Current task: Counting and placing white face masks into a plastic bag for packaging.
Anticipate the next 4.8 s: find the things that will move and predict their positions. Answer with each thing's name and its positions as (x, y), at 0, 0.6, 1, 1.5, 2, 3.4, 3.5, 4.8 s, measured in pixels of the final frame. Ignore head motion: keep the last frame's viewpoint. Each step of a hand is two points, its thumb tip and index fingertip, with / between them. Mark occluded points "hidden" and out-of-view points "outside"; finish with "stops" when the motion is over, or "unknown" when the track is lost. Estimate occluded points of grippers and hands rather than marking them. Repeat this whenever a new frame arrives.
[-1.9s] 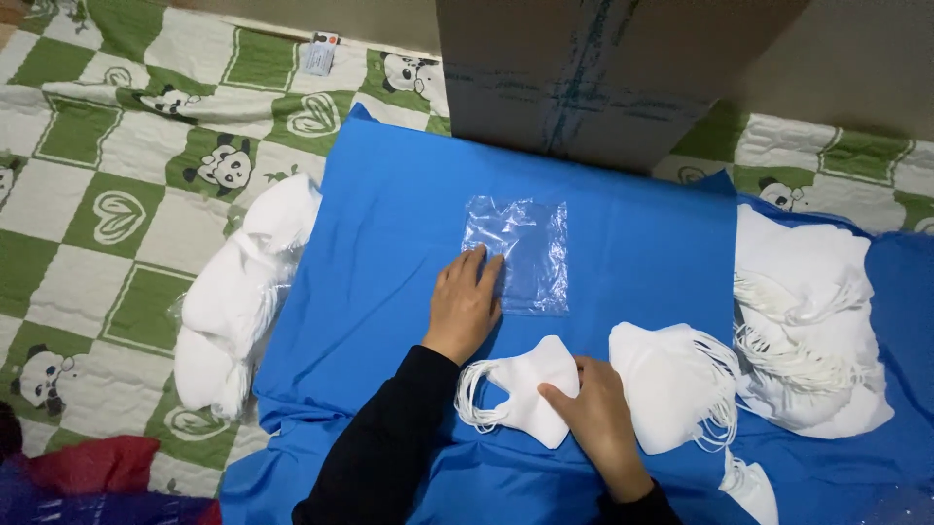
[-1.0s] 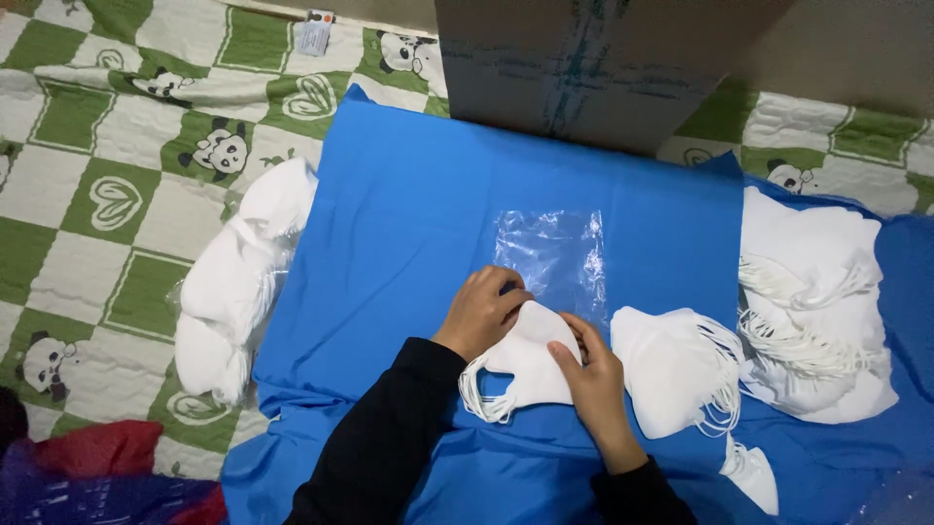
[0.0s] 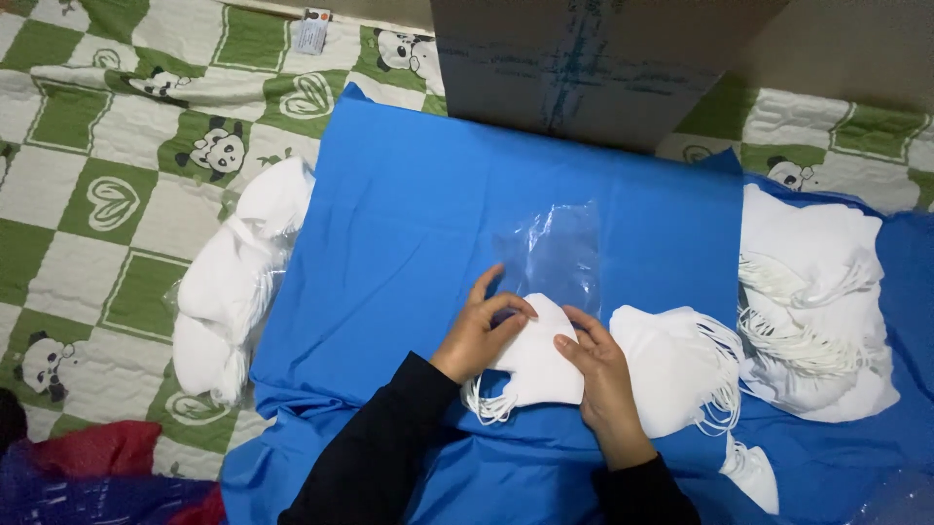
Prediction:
stack of white face masks: (537, 353) (526, 342) (521, 323) (526, 359) (546, 333) (555, 292) (551, 287) (543, 272)
clear plastic bag: (549, 262) (549, 256) (544, 244) (557, 285) (552, 280) (549, 288) (547, 287) (541, 278)
left hand: (524, 321)/(534, 312) (517, 317)/(515, 313) (502, 296)/(480, 265) (505, 335)/(511, 302) (503, 332)/(508, 315) (542, 369)/(537, 359) (542, 370)/(537, 366) (521, 348)/(515, 319)
right hand: (557, 337)/(566, 311) (534, 398)/(534, 323) (553, 344)/(533, 301) (558, 382)/(545, 335) (574, 364)/(551, 314) (552, 300)/(572, 262) (535, 288)/(578, 258) (543, 335)/(521, 289)

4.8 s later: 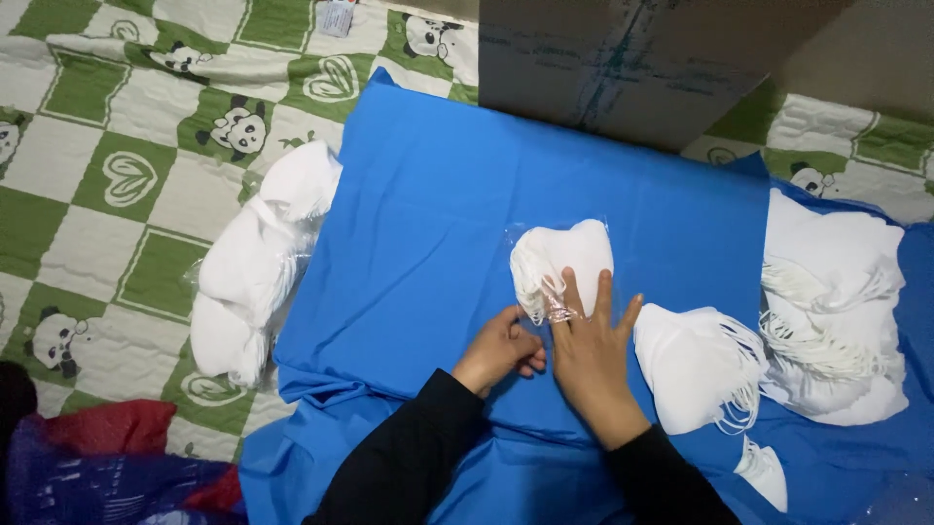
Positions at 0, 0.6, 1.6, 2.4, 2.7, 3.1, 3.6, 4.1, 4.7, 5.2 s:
stack of white face masks: (563, 265) (566, 270) (566, 270) (561, 285) (560, 289) (556, 303) (588, 330) (567, 336) (252, 222) (265, 230)
clear plastic bag: (560, 271) (564, 275) (577, 279) (566, 285) (564, 289) (560, 303) (590, 331) (569, 337) (252, 222) (265, 233)
left hand: (537, 342)/(530, 312) (544, 319)/(552, 302) (529, 342)/(527, 334) (516, 302)/(506, 303) (537, 315)/(494, 269) (543, 331)/(533, 308) (556, 360)/(562, 326) (530, 362)/(538, 334) (254, 250)/(256, 216) (357, 294)/(340, 237)
right hand: (562, 329)/(543, 282) (598, 361)/(597, 331) (602, 348)/(594, 342) (589, 321)/(592, 320) (590, 325)/(594, 324) (594, 333)/(605, 321) (609, 367)/(602, 351) (613, 371)/(593, 361) (610, 353)/(592, 333) (752, 356)/(765, 338)

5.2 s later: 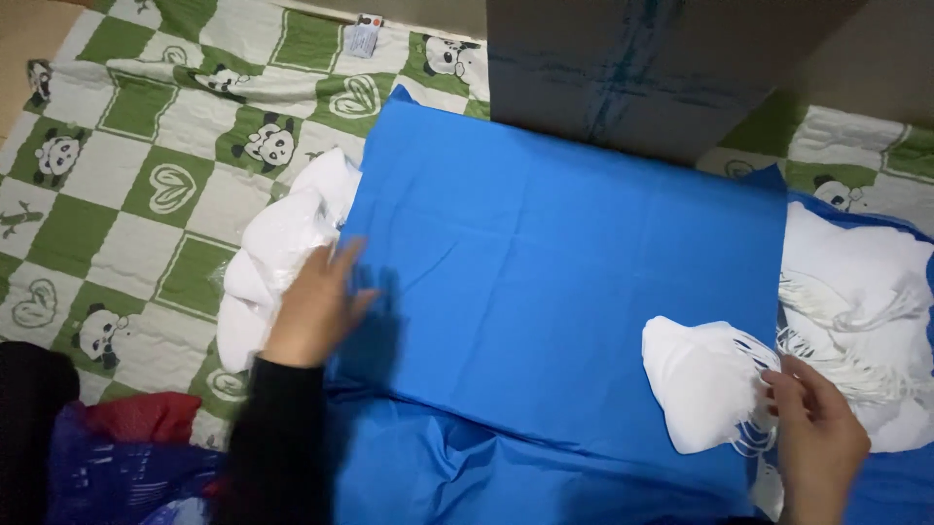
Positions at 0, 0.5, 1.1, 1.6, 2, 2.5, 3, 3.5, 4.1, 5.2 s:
loose pile of white face masks: (706, 382) (706, 382) (717, 372) (707, 427) (714, 418) stops
white face mask: hidden hidden hidden hidden (633, 399) (632, 400) (652, 404) (651, 413) (602, 385) (570, 332)
left hand: (374, 301)/(361, 246) (554, 336)/(567, 311) (555, 334)/(568, 312) (553, 335)/(565, 311) (553, 343)/(567, 317) (558, 353)/(567, 333) (584, 381)/(599, 349) (597, 392)/(593, 392) (579, 384)/(585, 378) (506, 311)/(517, 295)
right hand: (771, 383)/(786, 365) (646, 402)/(704, 351) (674, 379)/(706, 331) (760, 427)/(752, 383) (739, 395)/(751, 371) (654, 402)/(668, 368) (685, 396)/(678, 367) (671, 401)/(676, 384) (625, 402)/(634, 350) (590, 351)/(591, 330)

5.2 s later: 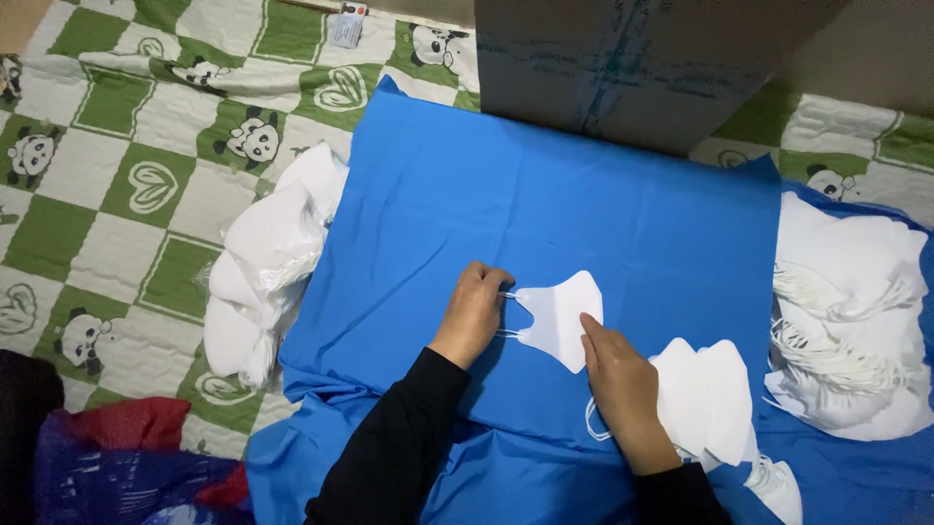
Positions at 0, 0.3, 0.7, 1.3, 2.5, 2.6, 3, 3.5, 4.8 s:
white face mask: hidden (655, 394) (667, 394) (663, 415) (564, 322) stops
left hand: (499, 301)/(509, 285) (513, 304)/(515, 280) (507, 284)/(513, 269) (597, 394)/(605, 343) (502, 314)/(501, 298) (496, 311)/(497, 299) (490, 310)/(491, 300) (505, 306)/(497, 282) (516, 304)/(514, 283)
right hand: (585, 338)/(585, 317) (680, 367)/(696, 336) (686, 406)/(723, 374) (700, 422)/(696, 418) (596, 331)/(598, 301) (594, 332)/(596, 304) (595, 334)/(596, 305) (694, 385)/(725, 346) (705, 407)/(753, 373)

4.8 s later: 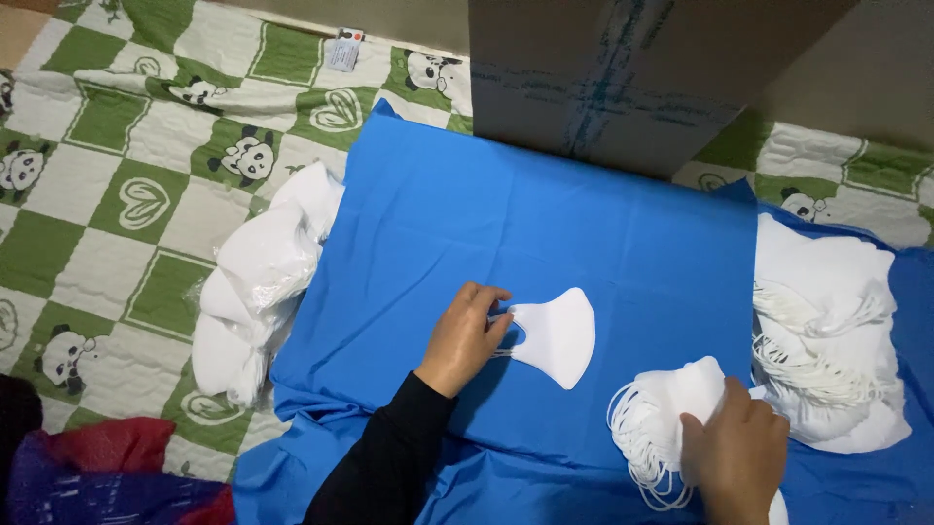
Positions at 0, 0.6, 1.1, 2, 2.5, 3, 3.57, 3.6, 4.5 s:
white face mask: (692, 405) (700, 406) (624, 422) (572, 340) (560, 336) (561, 338) (568, 329) stops
left hand: (506, 319)/(505, 298) (506, 320)/(504, 292) (578, 417)/(579, 385) (508, 321)/(504, 315) (494, 327)/(493, 313) (493, 330)/(487, 319) (514, 312)/(510, 304) (515, 311)/(511, 304) (518, 315)/(515, 311)
right hand: (690, 422)/(735, 388) (721, 416)/(731, 404) (679, 434)/(681, 421) (601, 342)/(610, 313) (589, 337)/(587, 312) (587, 339)/(584, 316) (690, 410)/(725, 374) (691, 416)/(725, 386) (687, 420)/(731, 382)

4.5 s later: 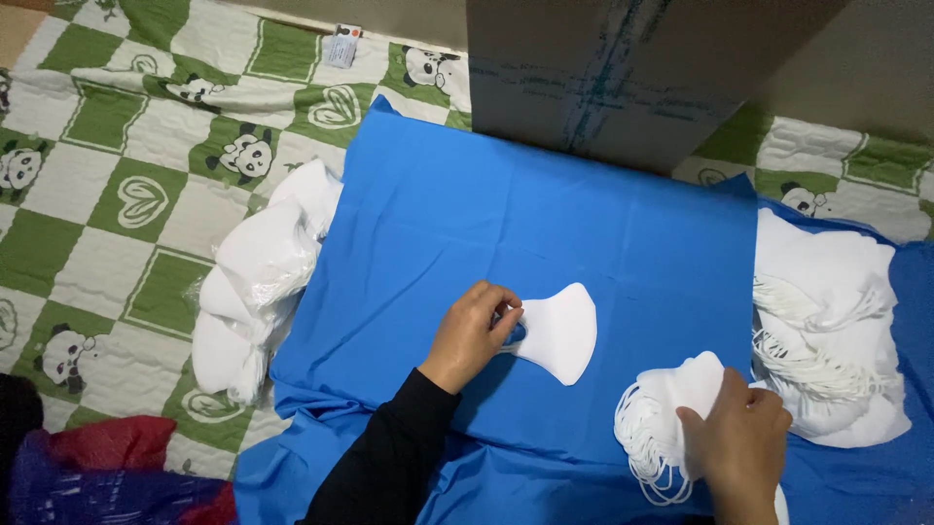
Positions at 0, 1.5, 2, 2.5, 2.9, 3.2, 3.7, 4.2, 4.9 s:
white face mask: (690, 400) (593, 335) (564, 329) (557, 330) stops
left hand: (516, 312)/(514, 308) (515, 316)/(521, 304) (495, 317)/(502, 305) (489, 324)/(492, 307) (490, 323)/(490, 311) (504, 320)/(497, 302) (513, 311)/(511, 299) (516, 317)/(515, 305) (571, 372)/(578, 360)
right hand: (686, 416)/(730, 378) (620, 360)/(636, 323) (588, 351)/(598, 318) (585, 347)/(586, 320) (585, 347)/(585, 320) (663, 372)/(680, 333) (693, 414)/(726, 380) (689, 415)/(733, 366) (686, 407)/(709, 379)

